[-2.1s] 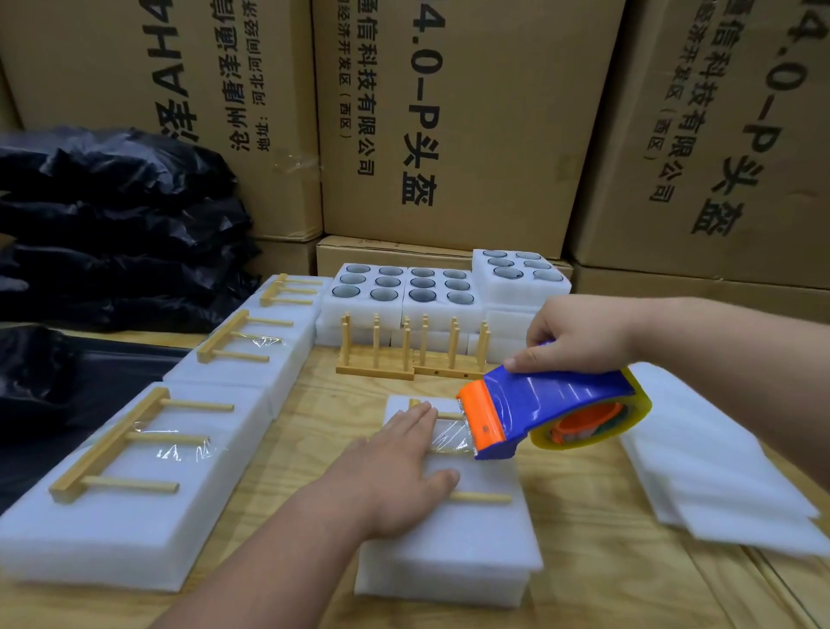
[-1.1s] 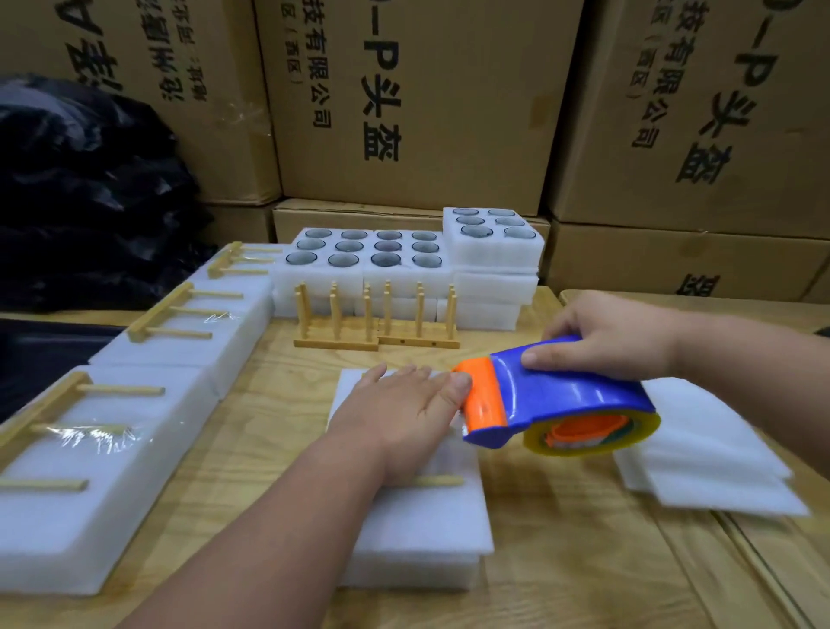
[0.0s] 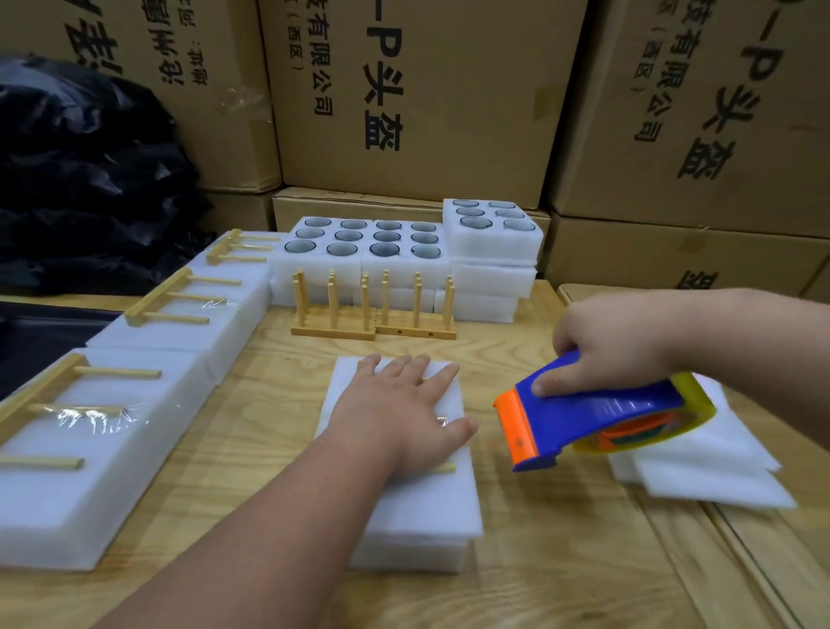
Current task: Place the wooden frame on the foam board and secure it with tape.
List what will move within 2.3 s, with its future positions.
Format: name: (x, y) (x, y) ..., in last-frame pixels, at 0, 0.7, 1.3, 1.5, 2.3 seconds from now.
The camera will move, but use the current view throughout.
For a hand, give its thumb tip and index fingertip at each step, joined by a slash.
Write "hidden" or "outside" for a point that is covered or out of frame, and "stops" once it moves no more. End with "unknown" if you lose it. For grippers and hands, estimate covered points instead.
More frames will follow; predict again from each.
blue and orange tape dispenser: (599, 415) (517, 432) (552, 463) (571, 453) (546, 418)
left hand: (472, 414)/(456, 354) (450, 394)/(448, 358) (456, 406)/(447, 351) stops
right hand: (526, 382)/(588, 376) (438, 374)/(467, 383) (483, 389)/(513, 406) (519, 395)/(551, 389) (475, 407)/(475, 375)

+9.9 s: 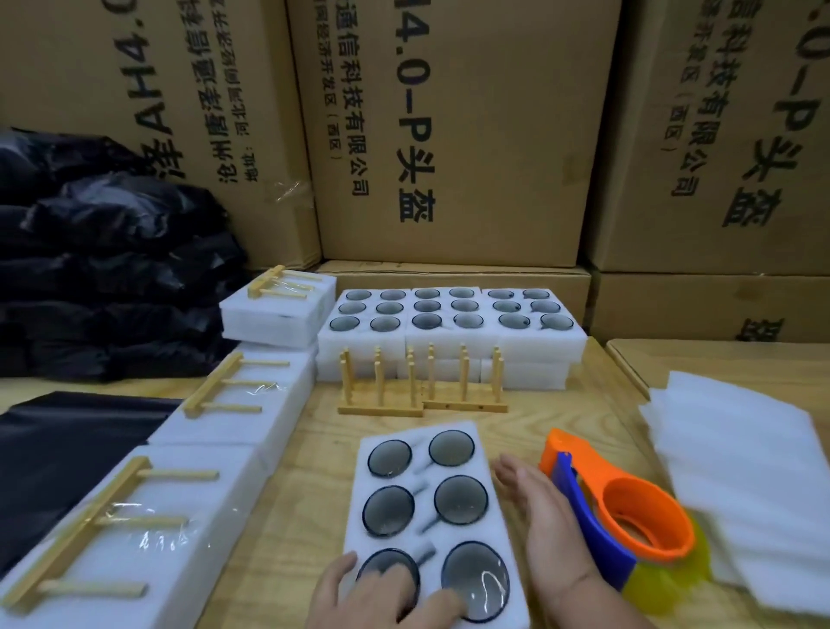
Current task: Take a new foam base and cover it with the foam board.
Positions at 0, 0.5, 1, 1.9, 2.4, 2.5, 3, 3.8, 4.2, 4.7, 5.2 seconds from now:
foam block holding six glass cups: (428, 525) (440, 547) (442, 539) (440, 539) (436, 550) (429, 565) stops
thin white foam sheet: (750, 447) (750, 447) (750, 447) (750, 447) (750, 447) (750, 447) (750, 447) (747, 432) (748, 389) (533, 457) (455, 548)
left hand: outside (364, 497)/(378, 478) (364, 437)/(381, 415) (353, 448)/(372, 432) (361, 433)/(376, 424) (363, 434)/(379, 427) (364, 437)/(379, 429) (365, 440)/(378, 429) (368, 439)/(372, 426) (368, 442)/(374, 430) (367, 441)/(381, 429)
right hand: (513, 473)/(493, 459) (496, 472)/(484, 454) (497, 465)/(470, 456) (500, 464)/(477, 450) (479, 479)/(456, 470) (495, 508)/(481, 471) outside/(823, 451) (746, 463)/(820, 486) (798, 390)/(807, 406) (569, 457)/(568, 476) (498, 502)/(522, 559)

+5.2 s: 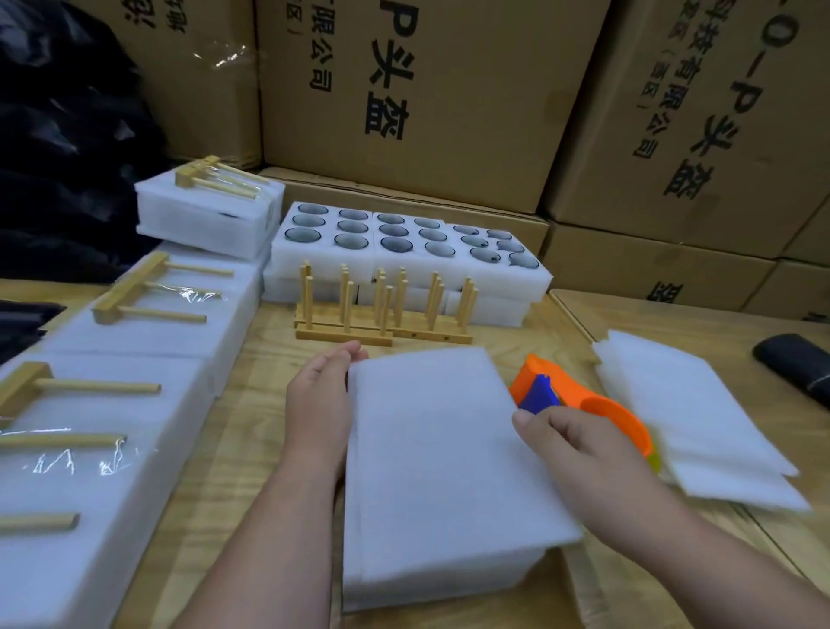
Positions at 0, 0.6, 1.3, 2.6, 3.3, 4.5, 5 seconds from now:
foam block holding six glass cups: (441, 571) (441, 571) (432, 548) (437, 550) stops
thin white foam sheet: (447, 460) (439, 459) (435, 441) (438, 441) (435, 440) (442, 442) (442, 442)
left hand: (345, 358)/(363, 346) (357, 378)/(363, 344) (343, 375)/(358, 330) (363, 385)/(359, 327) (353, 374)/(355, 330) (366, 307)/(370, 304) (365, 306)/(360, 287)
right hand: (507, 412)/(529, 463) (511, 374)/(480, 366) (470, 397)/(455, 353) (472, 389)/(463, 341) (470, 386)/(461, 341) (484, 349)/(465, 340) (496, 347)/(473, 337)

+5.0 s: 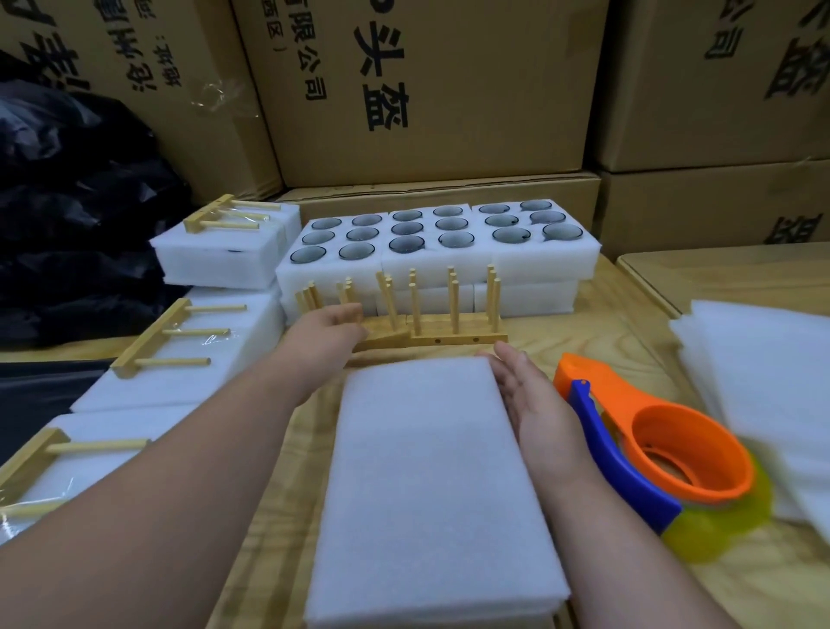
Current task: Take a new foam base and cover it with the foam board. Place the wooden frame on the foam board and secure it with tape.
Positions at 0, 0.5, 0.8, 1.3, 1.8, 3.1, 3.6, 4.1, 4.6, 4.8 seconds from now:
foam block holding six glass cups: (438, 621) (438, 621) (438, 621) (438, 621) (441, 620) outside outside outside outside outside
thin white foam sheet: (431, 482) (431, 482) (431, 482) (431, 482) (434, 483) (406, 518) outside outside hidden hidden
wooden frame with three pegs: (357, 324) (391, 286) (426, 431) (430, 440) (430, 440) (436, 439) (440, 474) (438, 482) (441, 488) (441, 488)
left hand: (366, 321)/(364, 299) (374, 273)/(414, 283) (431, 403)/(475, 417) (348, 382)/(337, 335) (352, 395)/(354, 353) (352, 412)/(375, 391) (359, 473)/(369, 417) (359, 475)/(371, 417) (346, 486)/(360, 451) (344, 490)/(350, 445)
right hand: (512, 351)/(492, 339) (509, 351)/(489, 340) (510, 355)/(486, 352) (494, 359)/(475, 345) (482, 387)/(472, 354) (527, 387)/(471, 380) (524, 438)/(472, 417) (527, 445)/(472, 419) (587, 445)/(551, 431) (649, 391)/(656, 406)

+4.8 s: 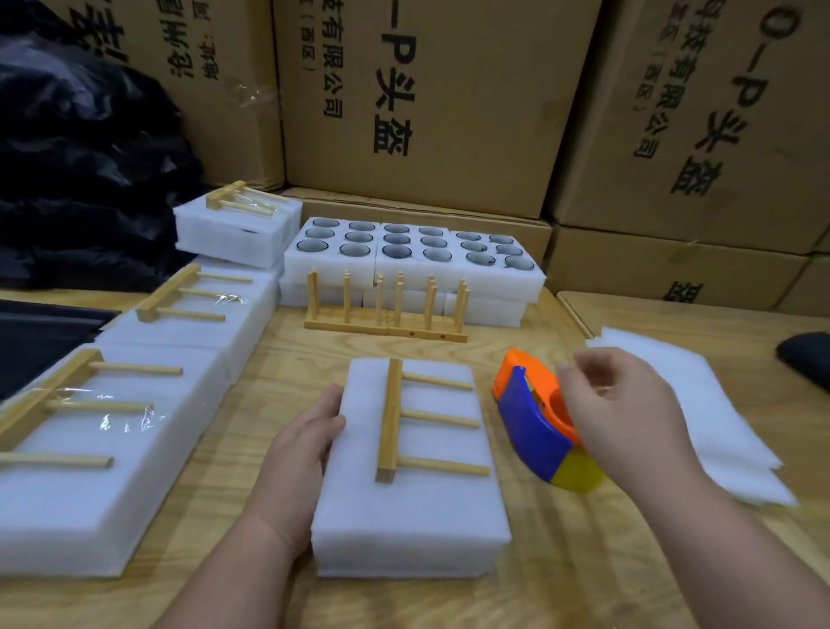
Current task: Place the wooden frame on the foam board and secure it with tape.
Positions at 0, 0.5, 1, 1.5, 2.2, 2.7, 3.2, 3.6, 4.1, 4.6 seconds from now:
blue and orange tape dispenser: (542, 421) (550, 400) (536, 326) (582, 357) (595, 433) (555, 447) (529, 461) (490, 389) (482, 346) (583, 352)
left hand: (341, 423)/(349, 390) (332, 413)/(341, 388) (525, 383)/(447, 284) (582, 479)/(455, 285) (508, 375)/(500, 334) (448, 337)/(493, 330) (439, 369)/(458, 326) (407, 337)/(409, 355) (356, 310)/(377, 323) (270, 291)/(275, 307)
right hand: (561, 363)/(565, 376) (535, 388)/(565, 413) (592, 326)/(525, 304) (618, 342)/(527, 339) (618, 475)/(568, 441) (593, 501)/(536, 432) (560, 527)/(530, 457) (527, 436)/(536, 401) (489, 299)/(546, 342) (590, 315)/(603, 348)

